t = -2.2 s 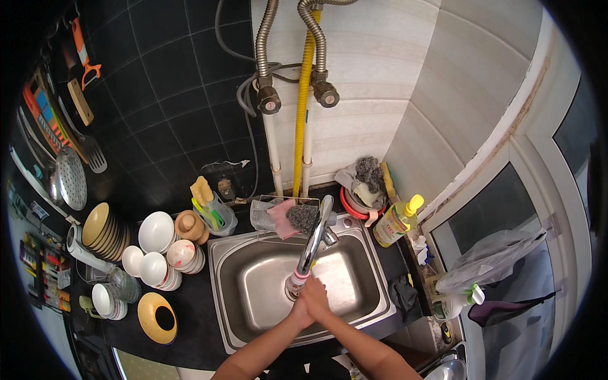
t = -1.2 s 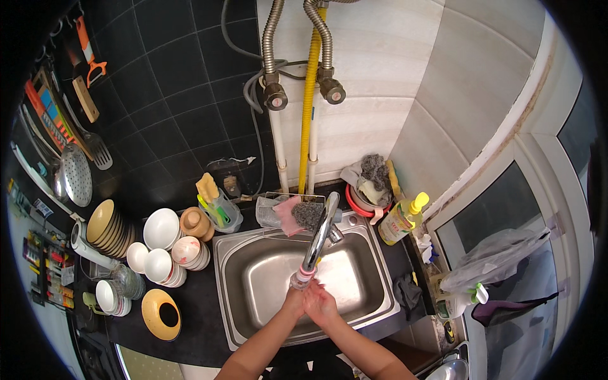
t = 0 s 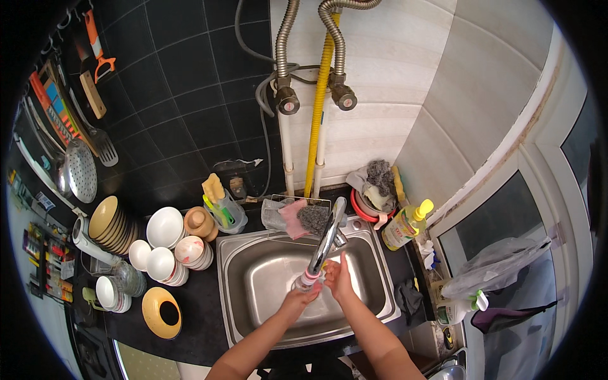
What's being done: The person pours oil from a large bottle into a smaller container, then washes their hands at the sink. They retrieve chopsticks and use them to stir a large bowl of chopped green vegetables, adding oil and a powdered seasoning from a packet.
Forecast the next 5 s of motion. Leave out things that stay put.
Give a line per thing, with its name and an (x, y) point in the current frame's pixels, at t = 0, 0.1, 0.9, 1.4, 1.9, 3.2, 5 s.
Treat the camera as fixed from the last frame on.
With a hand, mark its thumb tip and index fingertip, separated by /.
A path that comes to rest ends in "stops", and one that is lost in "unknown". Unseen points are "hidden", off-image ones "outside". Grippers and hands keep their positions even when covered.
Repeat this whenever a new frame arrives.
left hand: (311, 299)/(318, 283) (303, 290)/(309, 277) (287, 272)/(303, 270) (298, 283)/(302, 277) (300, 277)/(298, 281) (293, 279)/(301, 277) (290, 272)/(307, 270)
right hand: (340, 252)/(332, 263) (341, 245)/(331, 253) (291, 285)/(295, 275) (306, 268)/(293, 268) (285, 295)/(291, 283) (292, 268)/(290, 266) (299, 280)/(307, 269)

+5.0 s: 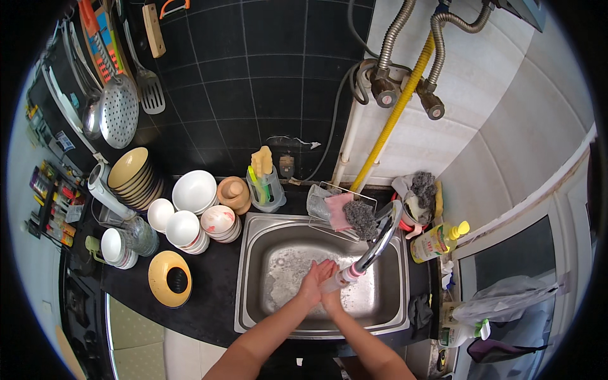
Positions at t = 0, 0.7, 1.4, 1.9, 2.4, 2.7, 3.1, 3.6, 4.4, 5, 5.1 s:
left hand: (318, 263)/(334, 264) (320, 275)/(329, 276) (328, 296)/(339, 286) (337, 274)/(338, 273) (305, 288)/(307, 280) (283, 301)/(284, 297) (160, 313)/(160, 309) (114, 308)/(111, 302) (46, 170)/(47, 156) (47, 155)/(49, 140) (47, 155)/(49, 139)
right hand: (322, 273)/(332, 263) (322, 286)/(320, 277) (340, 272)/(335, 271) (323, 277)/(321, 272) (320, 271)/(312, 269) (341, 263)/(334, 262) (332, 256)/(333, 258) (251, 275)/(255, 255) unknown

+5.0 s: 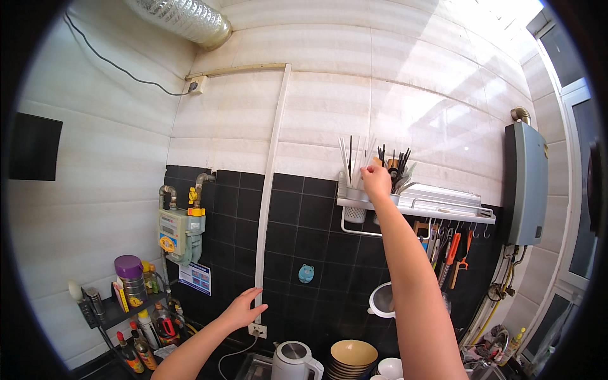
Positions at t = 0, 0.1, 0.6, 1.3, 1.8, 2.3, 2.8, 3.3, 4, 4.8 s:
pair of white chopsticks: (365, 165) (373, 157) (400, 174) outside outside outside outside hidden hidden hidden
left hand: (267, 307)/(261, 289) (268, 308)/(264, 289) (316, 303)/(306, 284) outside outside outside outside unknown
right hand: (364, 168)/(367, 173) (370, 159)/(371, 165) (403, 165)/(401, 170) outside unknown

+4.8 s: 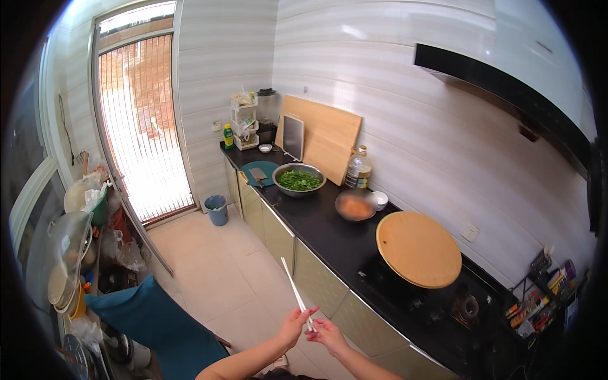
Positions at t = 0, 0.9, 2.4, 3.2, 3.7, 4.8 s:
pair of white chopsticks: (297, 295) (280, 210) (300, 200) (311, 195) (313, 193) (315, 188)
large steel bowl of chopped greens: (299, 179) (299, 179) (300, 196) stops
left hand: (307, 310)/(311, 312) (277, 203)/(286, 207) (275, 203)/(274, 199) (276, 192)/(278, 190) (277, 199)/(280, 195) (279, 199)/(280, 196)
right hand: (314, 324)/(310, 324) (288, 203)/(287, 204) (301, 197)/(303, 197) (309, 191)/(311, 192) (311, 191)/(311, 191) (311, 185)/(312, 186)

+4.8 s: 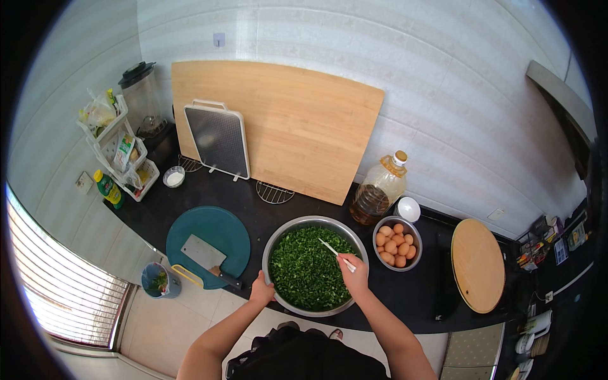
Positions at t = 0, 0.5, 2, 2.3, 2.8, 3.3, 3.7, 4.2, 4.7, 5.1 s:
pair of white chopsticks: (338, 256) (363, 278) (369, 283) stops
gold bottle cap: (401, 156) (401, 156) (401, 156) (401, 156) (401, 156) (401, 156) (400, 157) (395, 157) (396, 155) (408, 145)
left hand: (272, 284)/(263, 272) (272, 284)/(265, 272) (272, 285)/(263, 270) (271, 283)/(263, 268) (263, 284)/(250, 268) (256, 277)/(244, 263) stops
right hand: (338, 262)/(337, 259) (368, 281)/(366, 281) (375, 298)/(378, 286) (405, 288)/(407, 285) (411, 257)/(417, 244) (409, 212)/(415, 200) (391, 160)/(401, 159) (390, 163)/(394, 155) (388, 159)/(392, 154) (400, 152)/(403, 144)

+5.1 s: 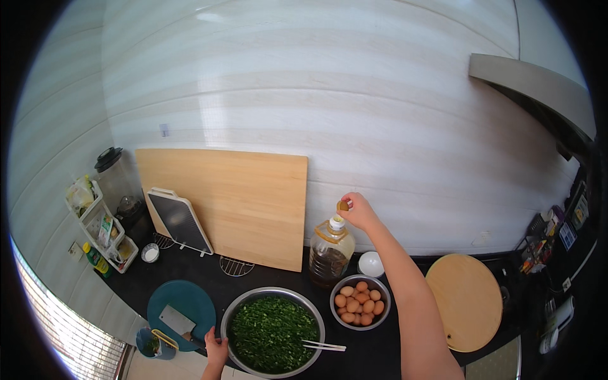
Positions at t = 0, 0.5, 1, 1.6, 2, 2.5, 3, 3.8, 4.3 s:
large plastic oil bottle: (331, 253) (331, 253) (331, 253) (327, 256) (329, 256) (333, 250) (279, 248) (185, 350) (187, 350)
gold bottle cap: (343, 205) (405, 293) (379, 346) stops
left hand: (226, 340)/(212, 326) (235, 329)/(224, 313) (241, 330)/(230, 314) (231, 340)/(217, 325) (213, 356)/(198, 343) (208, 362)/(195, 351) (205, 362)/(205, 356) (155, 370)/(160, 363) (150, 362)/(151, 356)
right hand: (340, 213)/(343, 204) (401, 298)/(407, 290) (379, 351)/(385, 346) (325, 245)/(328, 230) (319, 240)/(328, 231) (334, 202)/(337, 209) (257, 183)/(263, 194) (182, 360)/(185, 341) (207, 368)/(210, 350)

